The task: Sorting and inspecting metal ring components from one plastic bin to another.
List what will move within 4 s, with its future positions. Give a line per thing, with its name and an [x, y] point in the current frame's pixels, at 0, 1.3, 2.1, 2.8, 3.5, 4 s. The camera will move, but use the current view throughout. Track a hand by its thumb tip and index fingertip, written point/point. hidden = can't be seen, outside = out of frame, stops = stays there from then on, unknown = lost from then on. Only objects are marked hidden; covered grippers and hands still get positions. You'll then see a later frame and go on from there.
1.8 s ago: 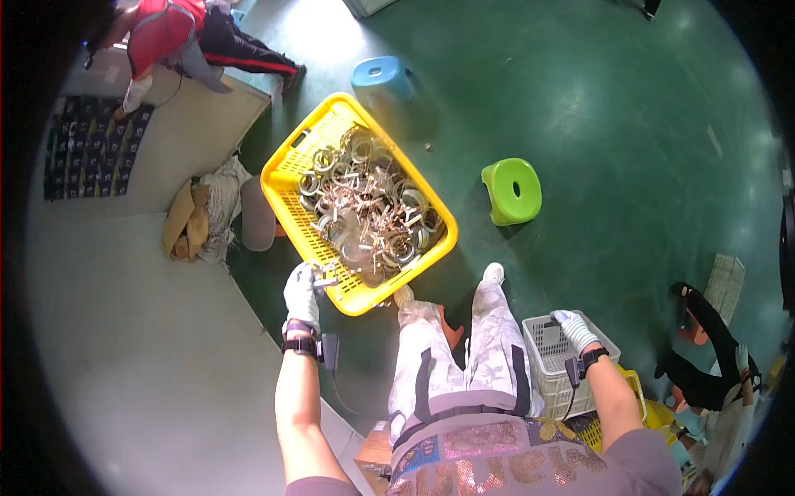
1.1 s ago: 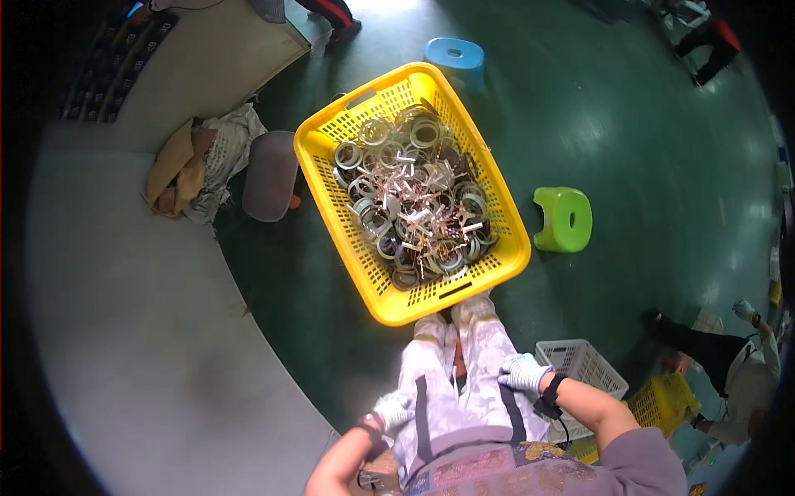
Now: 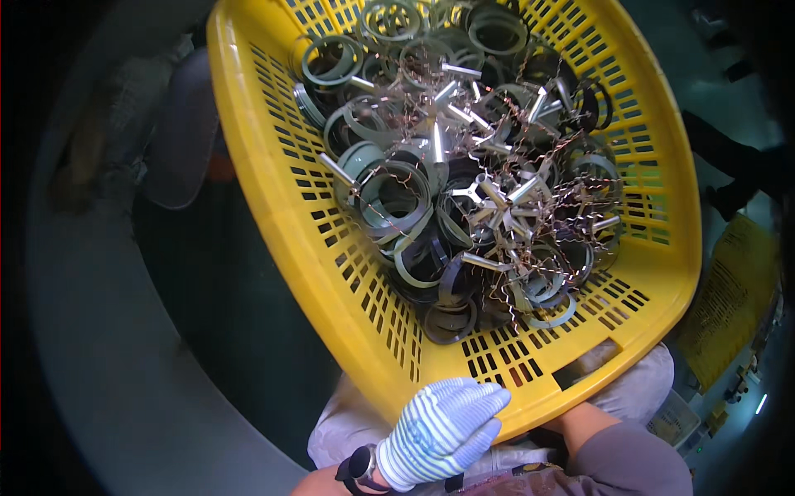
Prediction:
metal spoke fixture with copper wires: hidden [468, 324] [417, 380] [354, 421] [440, 405] [498, 389]
dark gray metal ring: hidden hidden hidden [422, 256] [519, 332] [625, 306]
left hand: [498, 427]/[505, 399] [468, 343]/[463, 306] [365, 430]/[396, 298] [355, 407]/[329, 416] [423, 439]/[393, 326] [467, 464]/[446, 276]
right hand: [462, 413]/[463, 407] [466, 198]/[460, 164] [503, 387]/[475, 348] [439, 272]/[441, 267] [528, 324]/[536, 315] [648, 310]/[624, 254]

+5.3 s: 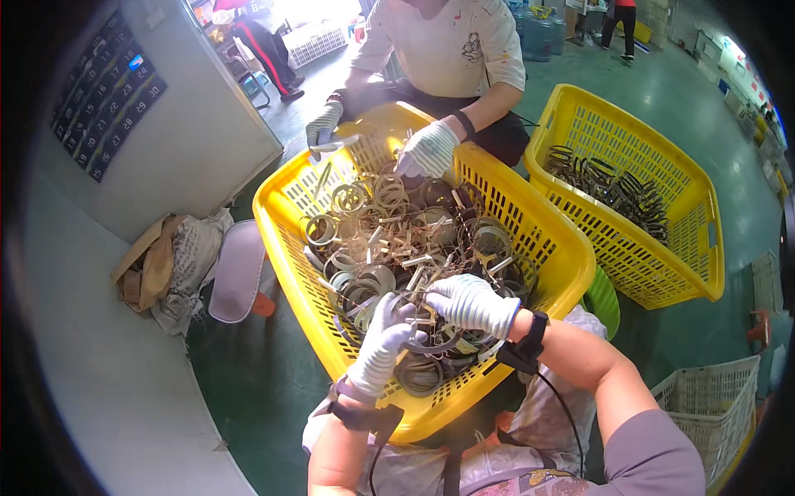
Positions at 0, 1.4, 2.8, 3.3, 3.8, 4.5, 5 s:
metal spoke fixture with copper wires: [412, 327] [388, 325] [368, 328] [404, 331] [399, 328] [402, 320] [394, 324]
dark gray metal ring: [430, 332] [398, 329] [375, 328] [411, 337] [406, 341] [407, 330] [397, 329]
dark gray metal ring: hidden hidden [424, 252] [410, 294] [411, 313] [407, 305] [394, 306]
left hand: [405, 320]/[401, 294] [368, 314]/[365, 291] [328, 328]/[358, 302] [385, 314]/[396, 297] [378, 318]/[380, 290] [370, 316]/[390, 300] [353, 317]/[380, 300]
right hand: [430, 299]/[438, 301] [411, 312]/[398, 322] [442, 260]/[430, 254] [426, 281]/[413, 268] [424, 297]/[414, 289] [421, 280]/[416, 287] [426, 295]/[427, 304]

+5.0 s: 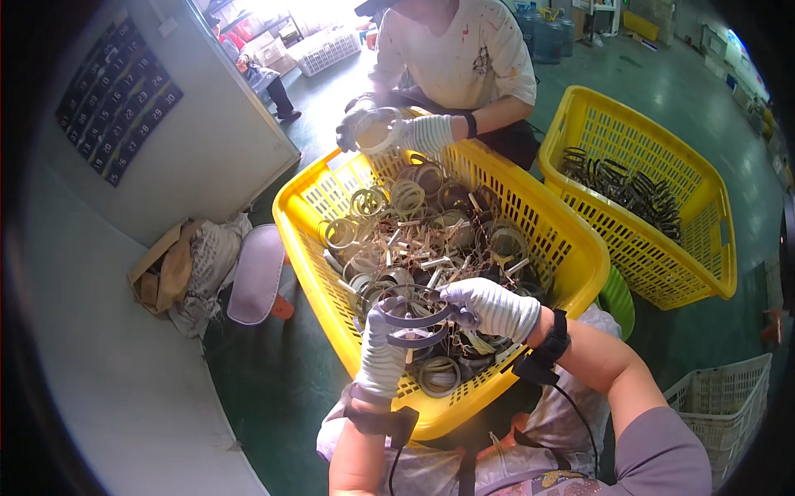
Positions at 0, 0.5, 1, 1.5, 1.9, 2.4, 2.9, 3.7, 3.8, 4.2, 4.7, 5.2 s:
metal spoke fixture with copper wires: [412, 322] [355, 314] [290, 341] [292, 335] [336, 324] [400, 324] [413, 326] [417, 322] [417, 323] [418, 327] [414, 322] [410, 317]
dark gray metal ring: [415, 327] [362, 325] [297, 349] [299, 342] [342, 332] [408, 334] [411, 340] [408, 341] [409, 342] [409, 343] [404, 339] [406, 335]
dark gray metal ring: [412, 305] [351, 305] [284, 331] [286, 325] [332, 314] [399, 318] [413, 320] [414, 322] [415, 323] [415, 325] [411, 322] [409, 314]
dark gray metal ring: hidden hidden hidden hidden [388, 289] [462, 261] [460, 226] [428, 293] [429, 294] [428, 300] [427, 294] [418, 293]
left hand: [372, 315]/[398, 299] [303, 325]/[343, 295] [239, 360]/[279, 322] [240, 356]/[276, 321] [278, 332]/[334, 299] [336, 324]/[404, 291] [377, 330]/[395, 291] [408, 330]/[391, 294] [408, 330]/[389, 294] [411, 329]/[390, 293] [401, 328]/[382, 292] [385, 325]/[380, 287]
right hand: [444, 294]/[444, 303] [436, 309]/[437, 314] [388, 322]/[387, 321] [366, 326]/[368, 325] [412, 317]/[402, 310] [451, 276]/[445, 257] [479, 226]/[470, 219] [445, 282]/[435, 273] [445, 283]/[435, 275] stops

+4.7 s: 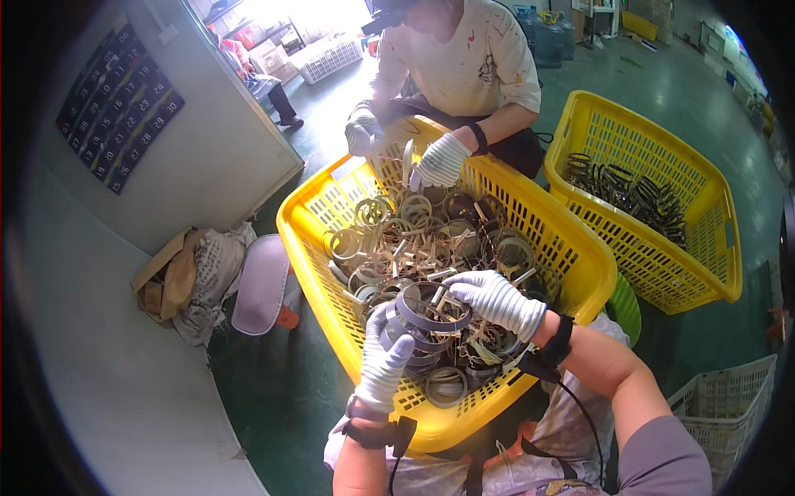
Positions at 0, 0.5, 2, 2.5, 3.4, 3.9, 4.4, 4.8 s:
metal spoke fixture with copper wires: [422, 335] [419, 330] [430, 322] [445, 327] [452, 328] [448, 327] stops
dark gray metal ring: [412, 352] [414, 348] [430, 341] [445, 346] [451, 348] [446, 347] stops
dark gray metal ring: [420, 335] [418, 327] [430, 322] [445, 327] [452, 328] [448, 327] stops
dark gray metal ring: [435, 306] [426, 305] [430, 298] [444, 304] [452, 307] [449, 305] stops
left hand: [410, 342]/[390, 305] [394, 339]/[388, 299] [381, 338]/[405, 296] [394, 341]/[431, 302] [395, 346]/[434, 295] [395, 351]/[433, 300] [389, 360]/[434, 299] [392, 352]/[431, 304]
right hand: [451, 292]/[441, 286] [451, 291]/[439, 291] [430, 371]/[415, 360] [435, 372]/[429, 361] [438, 372]/[428, 352] [433, 375]/[424, 356] [431, 379]/[424, 368] [432, 383]/[424, 366]

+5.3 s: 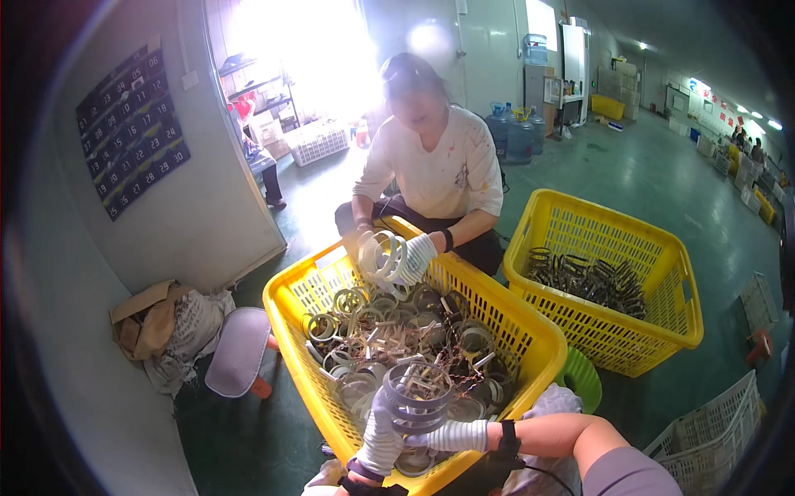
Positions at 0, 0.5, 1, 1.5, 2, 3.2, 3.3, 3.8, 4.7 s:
metal spoke fixture with copper wires: [417, 399] [422, 405] [421, 405] [420, 405] [416, 408] [418, 403] [418, 404] [423, 402] [435, 393]
dark gray metal ring: [416, 415] [419, 421] [420, 421] [418, 421] [414, 424] [418, 419] [418, 420] [421, 419] [430, 406]
dark gray metal ring: [417, 399] [422, 405] [421, 405] [420, 405] [416, 408] [418, 403] [418, 404] [423, 402] [435, 389]
dark gray metal ring: [419, 382] [424, 386] [423, 386] [423, 387] [419, 390] [420, 384] [419, 385] [424, 384] [442, 371]
left hand: [374, 413]/[400, 381] [377, 418]/[413, 382] [376, 418]/[414, 382] [381, 418]/[411, 380] [378, 420]/[413, 382] [380, 425]/[399, 388] [380, 425]/[397, 389] [384, 425]/[388, 386] [406, 418]/[388, 395]

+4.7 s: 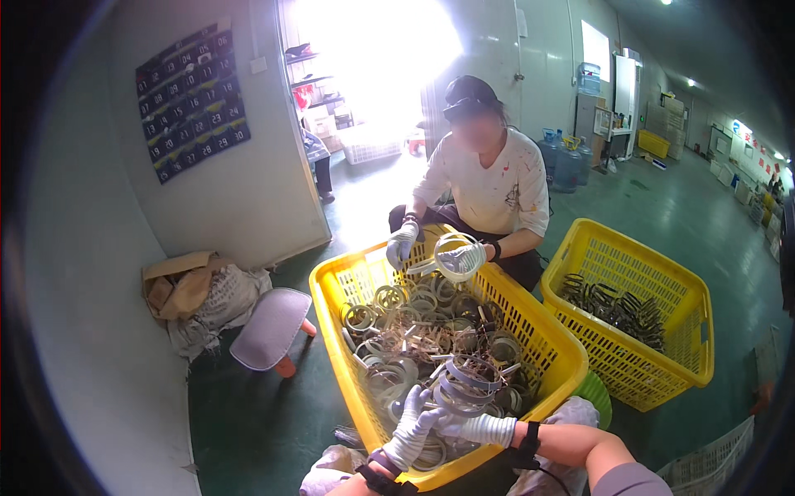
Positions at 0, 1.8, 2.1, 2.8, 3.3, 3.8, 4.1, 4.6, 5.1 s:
metal spoke fixture with copper wires: [462, 392] [690, 364] [678, 389] [662, 410] hidden hidden hidden hidden hidden
dark gray metal ring: [456, 403] [684, 373] [669, 397] hidden hidden hidden hidden hidden hidden
dark gray metal ring: [463, 388] [690, 363] [678, 389] hidden hidden hidden hidden hidden hidden
dark gray metal ring: [472, 372] [699, 351] [688, 378] hidden hidden hidden hidden hidden hidden
metal spoke fixture with copper wires: hidden hidden hidden hidden hidden hidden [499, 358] [411, 400] [405, 404]
left hand: [436, 408]/[419, 387] [475, 475]/[469, 436] [471, 472]/[472, 436] [476, 474]/[467, 440] [472, 449]/[462, 425] [416, 409]/[405, 391] [420, 414]/[409, 396] [390, 377]/[402, 371] [391, 378]/[400, 374]
right hand: [440, 433]/[436, 428] [669, 381]/[674, 374] [649, 405]/[649, 404] [631, 443]/[630, 440] [649, 363]/[650, 359] [511, 382]/[510, 376] [510, 354]/[516, 347] [428, 417]/[414, 408] [514, 398]/[513, 399]

